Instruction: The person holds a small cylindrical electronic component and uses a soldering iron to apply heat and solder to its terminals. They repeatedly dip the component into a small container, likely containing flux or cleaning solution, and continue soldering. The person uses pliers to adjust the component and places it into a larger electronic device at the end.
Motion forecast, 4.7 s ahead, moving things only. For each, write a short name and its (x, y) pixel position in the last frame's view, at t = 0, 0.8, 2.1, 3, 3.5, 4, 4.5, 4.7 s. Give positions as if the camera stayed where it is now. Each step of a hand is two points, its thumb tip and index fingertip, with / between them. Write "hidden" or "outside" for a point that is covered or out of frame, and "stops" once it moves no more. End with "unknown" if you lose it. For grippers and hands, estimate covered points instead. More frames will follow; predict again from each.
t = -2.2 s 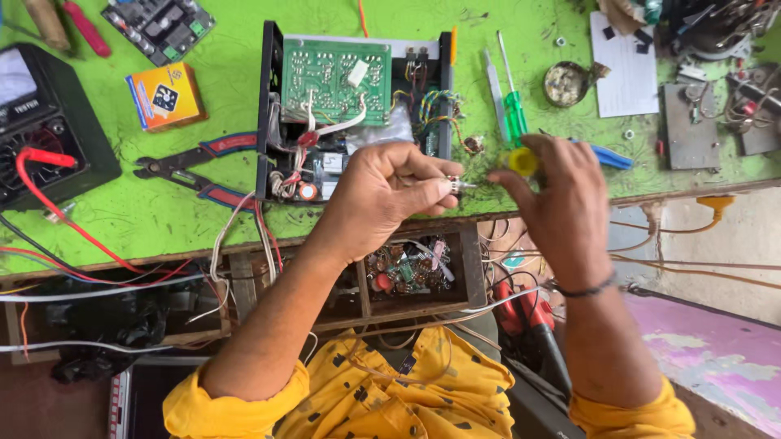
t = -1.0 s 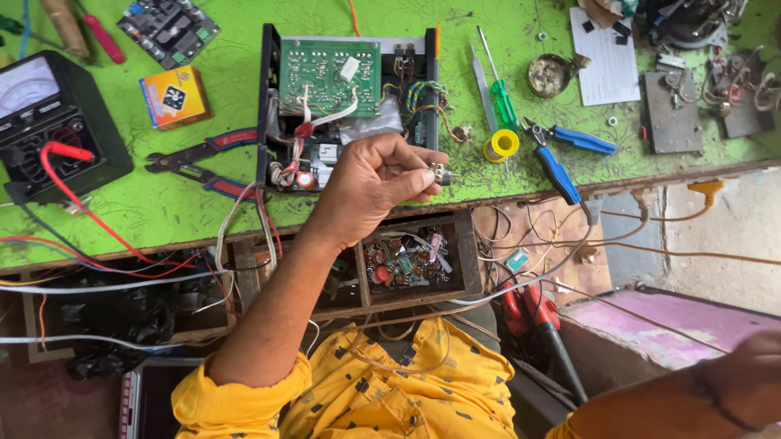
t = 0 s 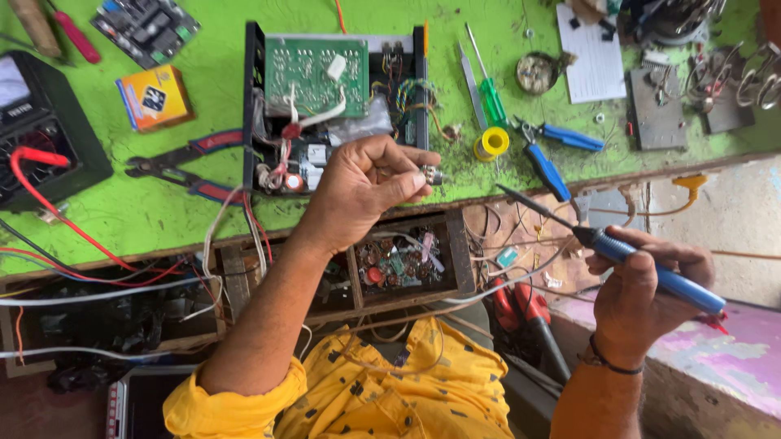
small metal potentiometer: (432, 176) (430, 176) (428, 176) (430, 177) (434, 162) (452, 145) (434, 158) (422, 161)
blue-handled soldering iron: (622, 252) (644, 262) (607, 255) (519, 126) (532, 113) (559, 100) (531, 116) (512, 123)
left hand: (419, 182)/(414, 180) (419, 179)/(411, 179) (416, 183)/(409, 180) (415, 182)/(407, 183) (418, 170)/(422, 169) (449, 144)/(444, 147) (420, 162)/(425, 153) (409, 162)/(411, 161)
right hand: (646, 256)/(658, 252) (686, 281)/(691, 264) (657, 273)/(685, 252) (441, 191)/(448, 176) (451, 163)/(454, 158) (473, 157)/(473, 152) (453, 166)/(460, 153) (445, 175)/(448, 160)

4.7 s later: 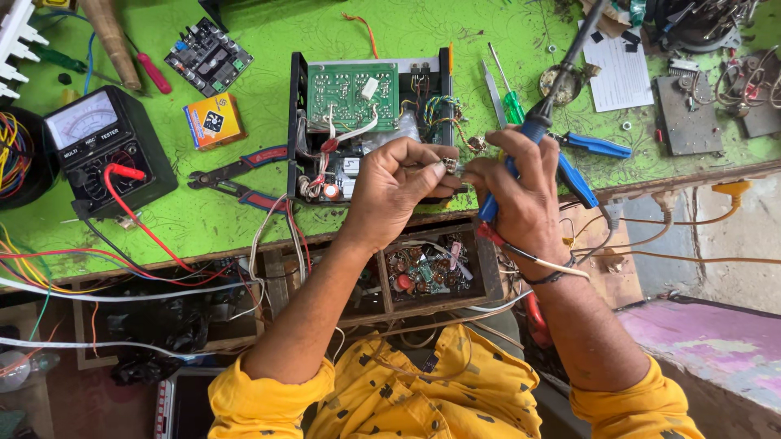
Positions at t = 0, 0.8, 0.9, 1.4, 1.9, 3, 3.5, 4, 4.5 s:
small metal potentiometer: (450, 166) (452, 170) (451, 173) (453, 176) (453, 177) stops
blue-handled soldering iron: (535, 128) (532, 133) (547, 135) (541, 142) (535, 141) (609, 219) (610, 222) (633, 223) (511, 138)
right hand: (472, 178)/(474, 164) (465, 183)/(468, 162) (469, 179)/(476, 163) (468, 185)/(476, 173) (469, 188)/(472, 175) (646, 230)/(637, 216) (652, 242)/(642, 227) (659, 253)/(668, 233) (469, 198)/(472, 180)

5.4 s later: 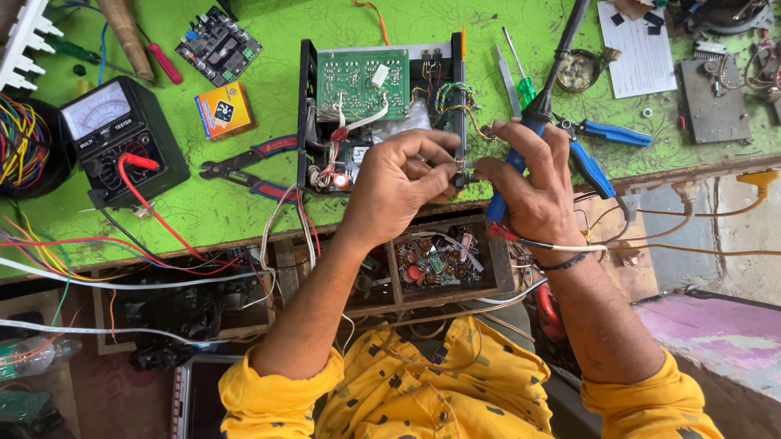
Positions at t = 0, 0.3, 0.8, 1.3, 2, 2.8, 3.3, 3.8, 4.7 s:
blue-handled soldering iron: (536, 116) (536, 122) (702, 230) (684, 226) (683, 225) (596, 246) (592, 243) (598, 251) (607, 256)
left hand: (451, 169)/(451, 166) (445, 166)/(443, 168) (448, 166)/(445, 165) (453, 166)/(448, 165) (451, 171)/(441, 172) (442, 177)/(432, 179) stops
right hand: (488, 180)/(478, 166) (490, 178)/(483, 169) (753, 249)/(741, 235) (708, 235)/(713, 224) (729, 251)/(742, 227) (598, 264)/(624, 237) (596, 257)/(624, 237) (602, 267)/(633, 240) (616, 275)/(642, 247)

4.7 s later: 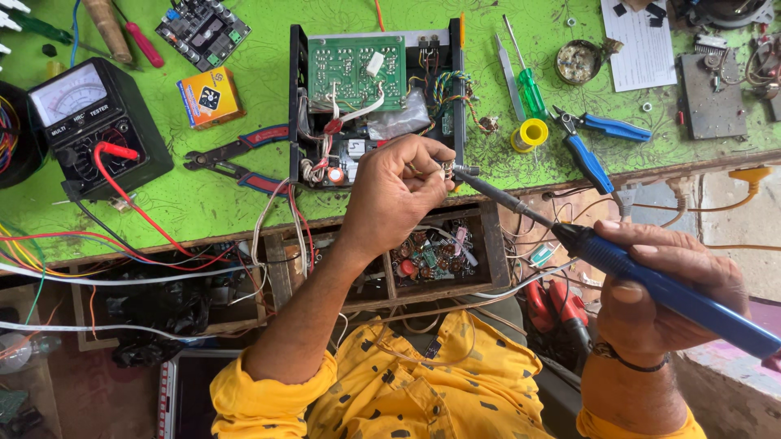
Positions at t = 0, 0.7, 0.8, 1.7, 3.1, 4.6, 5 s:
small metal potentiometer: (451, 169) (452, 172) (452, 171) (492, 146) hidden hidden hidden
blue-handled soldering iron: (614, 260) (562, 158) (552, 139) (596, 103) (628, 74) (681, 113) (712, 197)
left hand: (445, 176)/(433, 180) (444, 175)/(433, 181) (444, 176)/(432, 181) (486, 136)/(490, 120) (490, 124)/(492, 141) (479, 134)/(472, 142) (472, 132)/(475, 139)
right hand: (624, 279)/(649, 250) (501, 213)/(503, 201) (474, 202)/(486, 183) (496, 179)/(528, 142) (533, 124)/(554, 75) (673, 118)/(697, 107) (736, 207)/(745, 185)

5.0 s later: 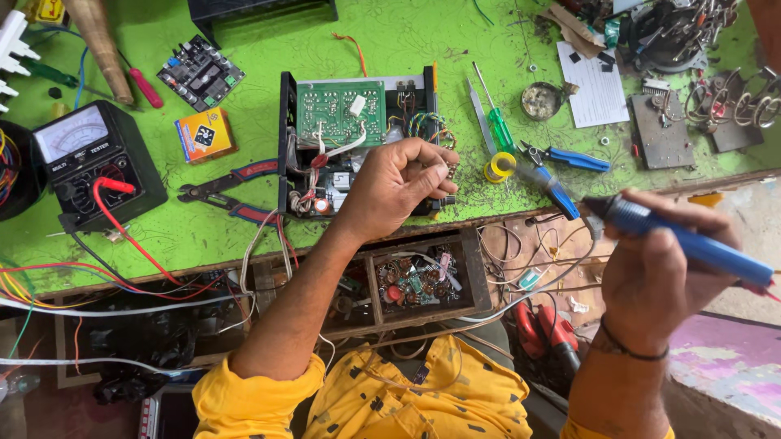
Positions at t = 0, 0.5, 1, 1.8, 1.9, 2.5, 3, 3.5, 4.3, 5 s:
blue-handled soldering iron: (641, 222) (593, 241) (594, 245) (587, 246) (588, 244) (599, 255) (592, 249) (641, 245) (730, 182) (780, 146)
left hand: (441, 167)/(444, 172) (445, 170)/(440, 177) (447, 173)/(444, 177) (443, 174)/(444, 175) (444, 174)/(445, 175) (445, 177)/(446, 174) (444, 176)/(447, 173) (445, 167)/(446, 166) (427, 175)/(431, 170) (449, 180)/(453, 173)
right hand: (658, 230)/(667, 212) (605, 258)/(623, 238) (606, 257)/(623, 238) (609, 257)/(622, 237) (608, 257)/(621, 235) (623, 267)/(628, 244) (615, 262)/(621, 239) (657, 281)/(679, 254) outside (495, 201)/(495, 183)

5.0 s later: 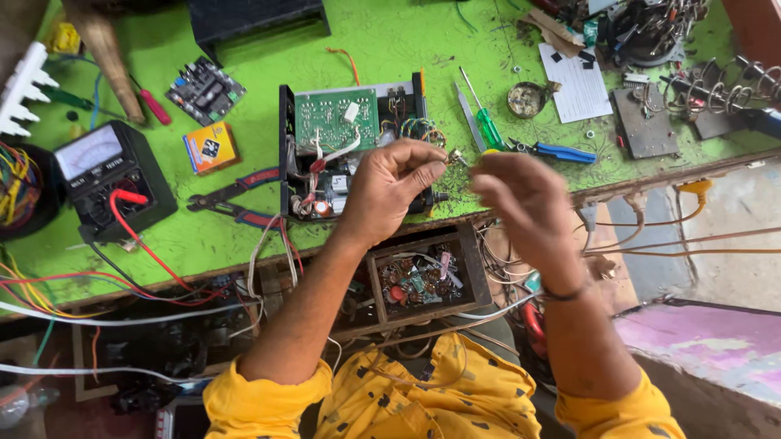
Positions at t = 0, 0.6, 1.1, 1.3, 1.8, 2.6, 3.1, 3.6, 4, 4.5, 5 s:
blue-handled cutting pliers: (552, 156) (552, 156) (552, 156) (552, 156) (552, 156) (484, 215) (473, 210) (470, 208) (469, 208) (470, 209) (476, 210)
left hand: (441, 168)/(445, 161) (434, 177)/(434, 171) (436, 180)/(436, 175) (438, 179)/(436, 172) (440, 176)/(438, 171) (448, 169)/(450, 170) (444, 164)/(445, 168) (444, 166)/(446, 168) (443, 168)/(447, 169) (443, 171)/(446, 171) (449, 177)/(445, 179)
right hand: (486, 186)/(485, 170) (445, 172)/(451, 172) (451, 167)/(449, 163) (449, 169)/(450, 169) (517, 151)/(540, 132) (471, 239)/(474, 195) (457, 232)/(462, 189) (457, 229)/(457, 192) (455, 231)/(457, 195) (453, 228)/(450, 198) (460, 232)/(465, 187)

